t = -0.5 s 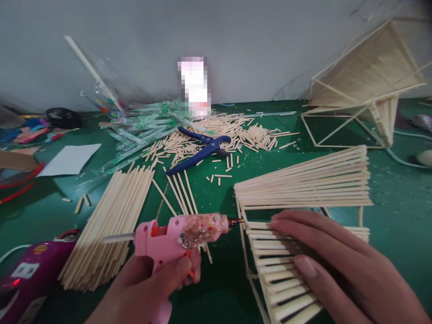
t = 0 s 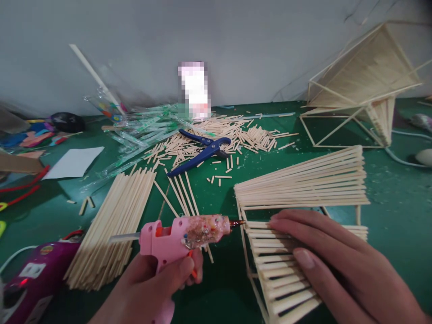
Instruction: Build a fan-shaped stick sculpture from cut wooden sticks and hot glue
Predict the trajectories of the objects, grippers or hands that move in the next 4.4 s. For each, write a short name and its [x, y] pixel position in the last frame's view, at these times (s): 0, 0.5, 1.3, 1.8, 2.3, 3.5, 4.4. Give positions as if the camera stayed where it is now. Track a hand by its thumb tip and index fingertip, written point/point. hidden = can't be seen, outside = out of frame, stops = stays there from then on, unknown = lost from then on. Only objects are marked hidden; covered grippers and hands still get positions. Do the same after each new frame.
pink hot glue gun: hidden [163, 235] [367, 322] [397, 252] [416, 209] stops
fan-shaped stick sculpture: [300, 212] [300, 213] [299, 221] [299, 221] [299, 221] [290, 227] [280, 234]
long wooden stick: [173, 210] [173, 210] [173, 210] [173, 210] [176, 221] [159, 209] [168, 215]

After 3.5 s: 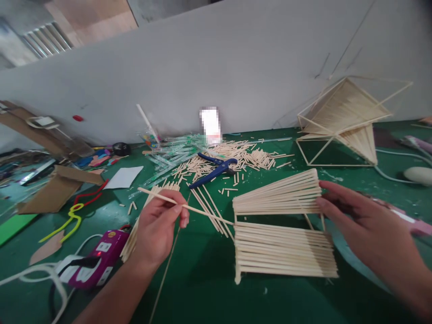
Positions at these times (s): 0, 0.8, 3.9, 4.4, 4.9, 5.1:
fan-shaped stick sculpture: [281, 225] [273, 230] [275, 234] [276, 233] [271, 231] [271, 231]
long wooden stick: [187, 207] [192, 213] [272, 230] [273, 229] [269, 217] [249, 218]
left hand: [182, 207]/[182, 206] [156, 191]/[170, 194] [222, 229]/[230, 223] [223, 228]/[231, 225] [216, 223]/[222, 223] [214, 224]/[220, 222]
right hand: [320, 200]/[316, 185] [314, 207]/[310, 189] [313, 227]/[323, 238] [311, 228]/[323, 234] [311, 239]/[304, 222] [231, 226]/[227, 216]

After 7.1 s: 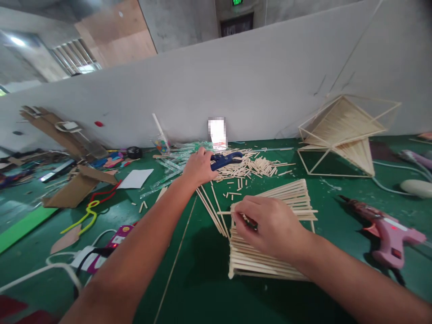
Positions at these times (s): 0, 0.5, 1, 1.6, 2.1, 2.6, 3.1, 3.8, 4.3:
long wooden stick: [268, 212] [270, 205] [264, 214] [260, 218] [259, 219] [257, 219] stops
blue cutting pliers: [223, 160] [212, 193] [227, 213] [226, 219] [226, 218] [224, 216] [222, 216] [226, 219] [227, 223]
left hand: [216, 172]/[214, 156] [205, 207]/[205, 180] [224, 226]/[220, 191] [222, 223]/[219, 207] [223, 224]/[219, 208] [222, 223]/[217, 207] [219, 223]/[218, 206] [222, 226]/[222, 209] [222, 228]/[221, 211]
right hand: [238, 216]/[239, 223] [252, 209]/[250, 216] [245, 222]/[250, 231] [242, 230]/[247, 237] [243, 230]/[244, 235] [240, 222]/[241, 228] [237, 219]/[251, 236] [236, 217]/[250, 242] [239, 220]/[252, 246]

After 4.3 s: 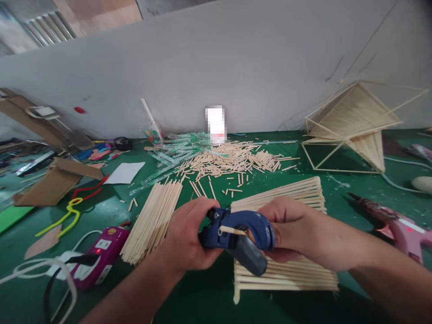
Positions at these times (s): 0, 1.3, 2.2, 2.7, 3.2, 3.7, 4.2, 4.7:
long wooden stick: [273, 238] [271, 231] [267, 217] [269, 220] [269, 227] [269, 220] [280, 211] [298, 220]
blue cutting pliers: [229, 229] [227, 222] [225, 211] [225, 213] [226, 220] [226, 214] [205, 180] [231, 162]
left hand: [223, 235]/[222, 215] [223, 230]/[221, 209] [220, 223]/[217, 205] [220, 224]/[219, 202] [222, 229]/[219, 207] [222, 226]/[220, 205] [208, 191]/[200, 168] [233, 171]/[224, 157]
right hand: [250, 235]/[267, 270] [244, 221]/[258, 252] [238, 220]/[250, 233] [246, 217]/[249, 230] [241, 221]/[258, 247] [242, 220]/[255, 239] [250, 206]/[257, 221] [249, 206]/[254, 216]

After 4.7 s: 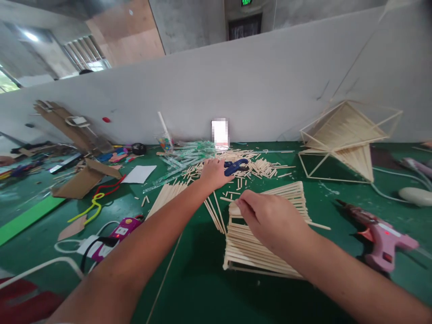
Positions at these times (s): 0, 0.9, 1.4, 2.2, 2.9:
long wooden stick: [278, 213] [275, 213] [274, 214] [269, 214] [264, 213]
left hand: [233, 176]/[226, 163] [229, 205]/[228, 201] [229, 205]/[223, 208] [225, 214]/[221, 222] [218, 206]/[226, 203]
right hand: [240, 201]/[246, 210] [239, 202]/[245, 209] [237, 205]/[245, 214] [236, 213]/[246, 224] [237, 210]/[229, 211]

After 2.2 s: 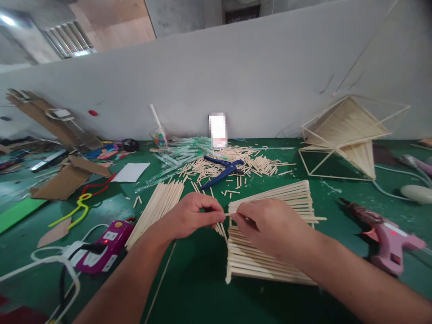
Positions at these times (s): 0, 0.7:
left hand: [226, 217]/[222, 226] [219, 209]/[227, 205]
right hand: [238, 215]/[249, 227] [239, 213]/[230, 213]

